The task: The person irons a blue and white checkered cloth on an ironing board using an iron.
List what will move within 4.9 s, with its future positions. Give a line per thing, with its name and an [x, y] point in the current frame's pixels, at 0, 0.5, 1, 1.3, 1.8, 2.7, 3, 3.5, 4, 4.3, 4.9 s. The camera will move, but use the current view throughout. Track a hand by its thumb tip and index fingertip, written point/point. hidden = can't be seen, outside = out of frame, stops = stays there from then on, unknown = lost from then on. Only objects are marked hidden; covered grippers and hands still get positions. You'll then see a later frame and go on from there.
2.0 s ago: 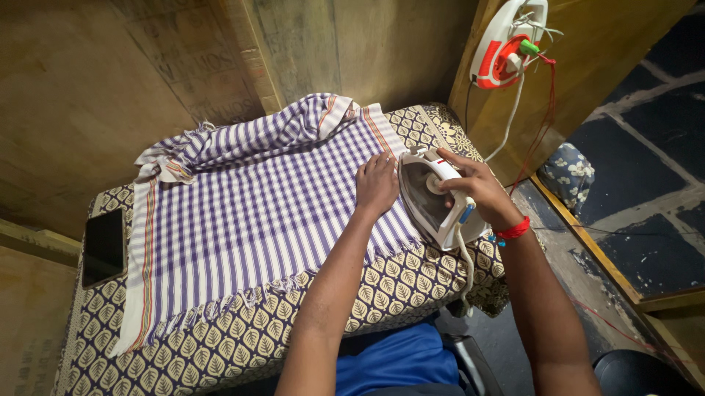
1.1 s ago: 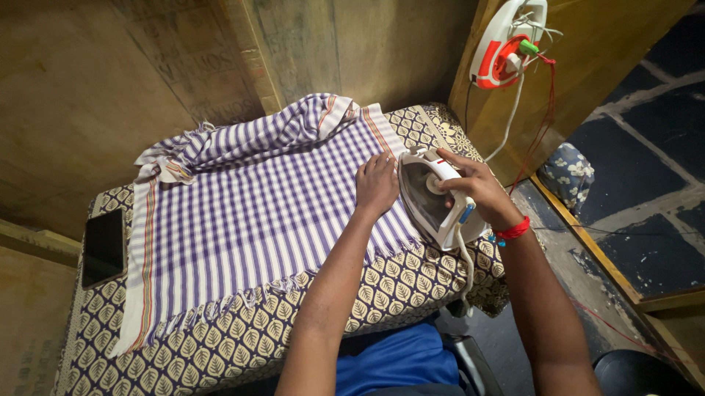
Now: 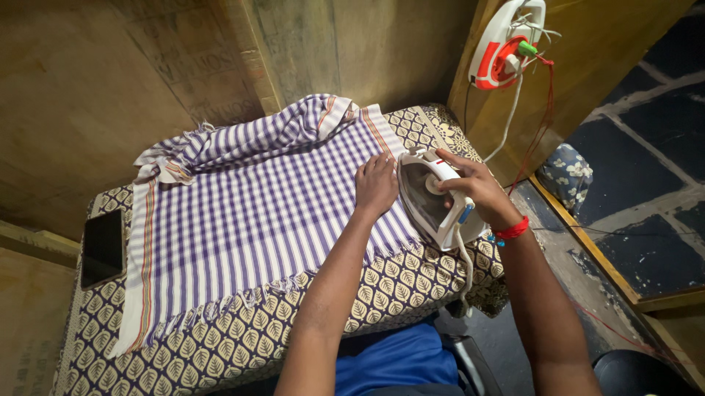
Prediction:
white and grey steam iron: [436, 198] [436, 198] [436, 198] [436, 198] [437, 197] [432, 195] [424, 181] [412, 166] [395, 139] [408, 158] [418, 158]
left hand: [393, 177]/[391, 159] [394, 176]/[392, 160] [394, 176]/[392, 159] [393, 176]/[392, 159] [393, 176]/[392, 159] [388, 168]/[386, 151] [385, 168]/[380, 150] [376, 162]/[371, 144] [370, 161]/[365, 143] [370, 162]/[365, 147] [411, 205]/[392, 177]
right hand: [440, 189]/[434, 155] [440, 189]/[434, 154] [440, 188]/[434, 155] [441, 189]/[435, 154] [441, 189]/[435, 154] [437, 185]/[431, 151] [427, 169]/[422, 135] [420, 157]/[410, 127] [393, 122]/[392, 98] [411, 144]/[403, 116] [421, 144]/[416, 118]

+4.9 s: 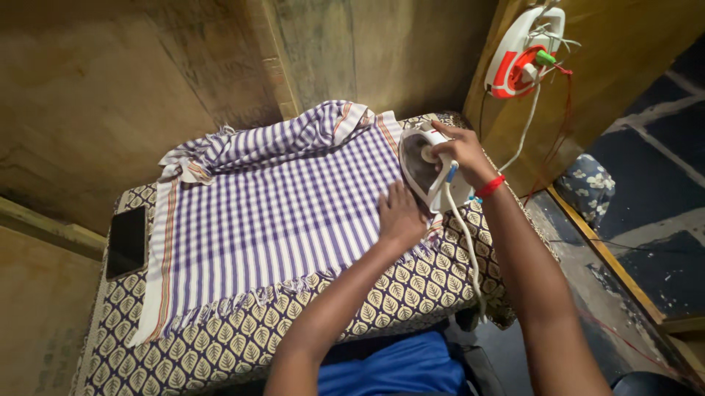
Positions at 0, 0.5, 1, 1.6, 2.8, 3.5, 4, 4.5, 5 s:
white and grey steam iron: [431, 166] [431, 166] [450, 192] [463, 207] [486, 247] [492, 248] [492, 251] [488, 239] [485, 238]
left hand: [422, 212]/[404, 184] [473, 263]/[466, 234] [480, 278]/[487, 245] [395, 192]/[405, 175] [415, 186]/[405, 163] [415, 183]/[402, 160] [413, 184]/[401, 161] [406, 180]/[400, 162] [407, 180]/[400, 163]
right hand: [434, 152]/[429, 127] [434, 152]/[428, 126] [460, 182]/[440, 153] [476, 198]/[455, 165] [498, 243]/[492, 206] [506, 243]/[498, 207] [504, 247]/[496, 210] [500, 237]/[485, 199] [505, 244]/[487, 196]

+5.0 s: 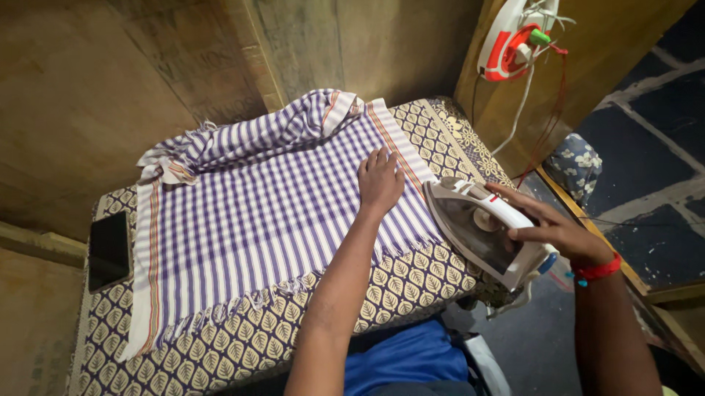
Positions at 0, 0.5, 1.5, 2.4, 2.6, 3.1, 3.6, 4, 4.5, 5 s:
white and grey steam iron: [486, 231] [449, 204] [461, 227] [454, 221] [452, 219] [442, 210] [421, 186] [396, 151] [413, 159] [423, 164]
left hand: [401, 172]/[394, 154] [394, 171]/[393, 155] [393, 170]/[386, 151] [393, 170]/[386, 152] [393, 171]/[385, 152] [388, 170]/[383, 150] [379, 166]/[370, 143] [372, 163]/[359, 139] [373, 165]/[368, 147] [418, 207]/[397, 180]
right hand: [507, 237]/[487, 187] [455, 197]/[449, 159] [475, 228]/[462, 188] [467, 222]/[455, 181] [464, 220]/[451, 178] [455, 202]/[443, 169] [429, 173]/[419, 146] [400, 133]/[391, 113] [417, 140]/[407, 123] [427, 145]/[417, 128]

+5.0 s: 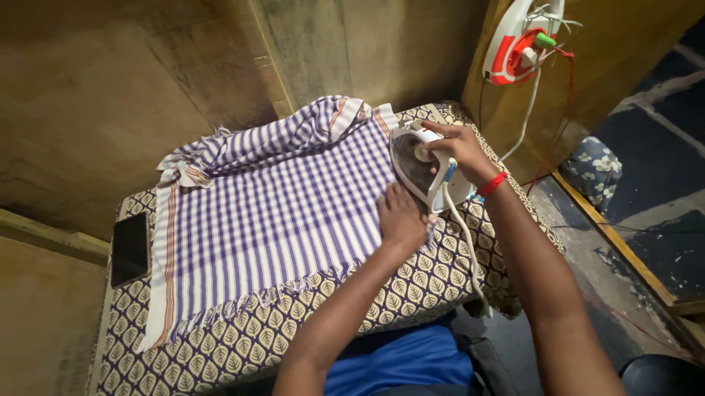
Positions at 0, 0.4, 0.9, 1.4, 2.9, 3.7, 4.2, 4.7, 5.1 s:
white and grey steam iron: [426, 165] [426, 163] [455, 198] [468, 216] [372, 231] [319, 243] [283, 255] [244, 272] [199, 291]
left hand: [422, 208]/[402, 182] [474, 248]/[462, 210] [484, 280]/[479, 276] [383, 215]/[374, 193] [330, 245]/[308, 219] [291, 263]/[262, 240] [264, 277]/[232, 256] [233, 296]/[195, 279] [194, 318]/[160, 305]
right hand: [430, 147]/[420, 131] [427, 145]/[418, 129] [468, 183]/[450, 160] [487, 205]/[460, 183] [382, 217]/[357, 199] [326, 230]/[300, 212] [290, 241]/[262, 226] [247, 258]/[215, 247] [198, 276]/[166, 268]

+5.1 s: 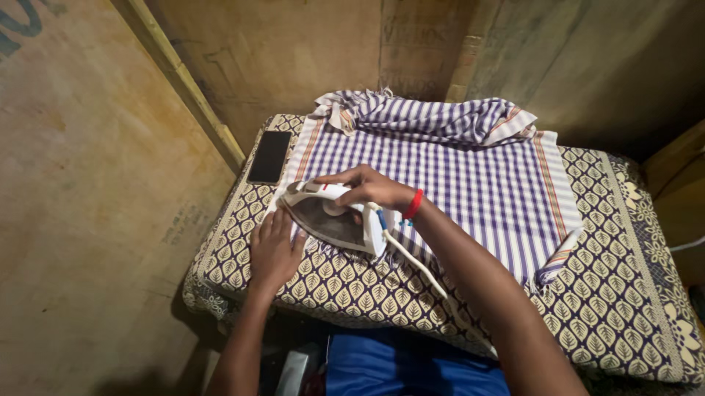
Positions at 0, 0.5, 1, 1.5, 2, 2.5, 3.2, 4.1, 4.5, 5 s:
white and grey steam iron: [335, 217] [327, 217] [314, 218] [302, 223] [315, 219] [318, 194] [316, 199] [328, 206] stops
left hand: [306, 236]/[284, 211] [264, 234]/[254, 224] [256, 234]/[244, 221] [255, 238]/[241, 218] [253, 237]/[254, 227] [255, 238]/[256, 228] [273, 191]/[249, 178] [280, 202]/[256, 185] [273, 214]/[255, 198] [266, 223]/[264, 222]
right hand: [341, 204]/[318, 184] [331, 207]/[306, 188] [319, 209]/[293, 193] [300, 213]/[276, 194] [317, 208]/[304, 196] [313, 177]/[307, 156] [313, 184]/[304, 161] [332, 193]/[314, 173] stops

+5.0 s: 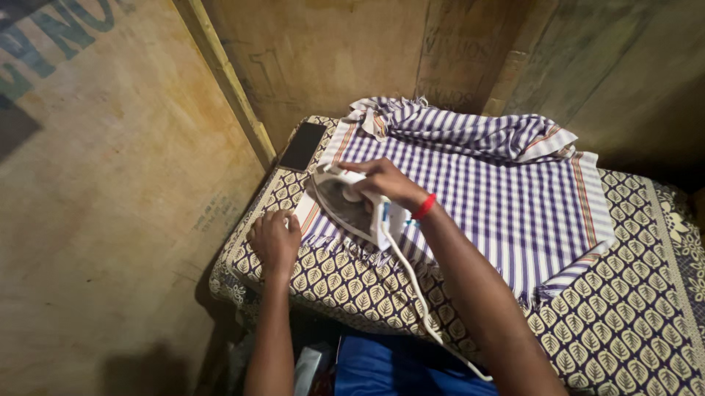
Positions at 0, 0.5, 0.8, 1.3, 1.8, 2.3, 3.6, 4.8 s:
white and grey steam iron: [355, 204] [354, 212] [336, 214] [333, 229] [354, 181] [339, 190] [372, 159] [442, 175]
left hand: [292, 219]/[289, 218] [285, 231]/[282, 219] [280, 234]/[270, 212] [278, 235]/[269, 213] [285, 240]/[293, 225] [320, 214]/[307, 186] [336, 216]/[331, 195] [406, 166]/[407, 147]
right hand: [357, 192]/[341, 170] [357, 198]/[337, 180] [336, 201]/[317, 177] [333, 220]/[312, 198] [352, 165]/[351, 148] [338, 166]/[339, 148] [371, 138]/[375, 120] [444, 150]/[449, 124]

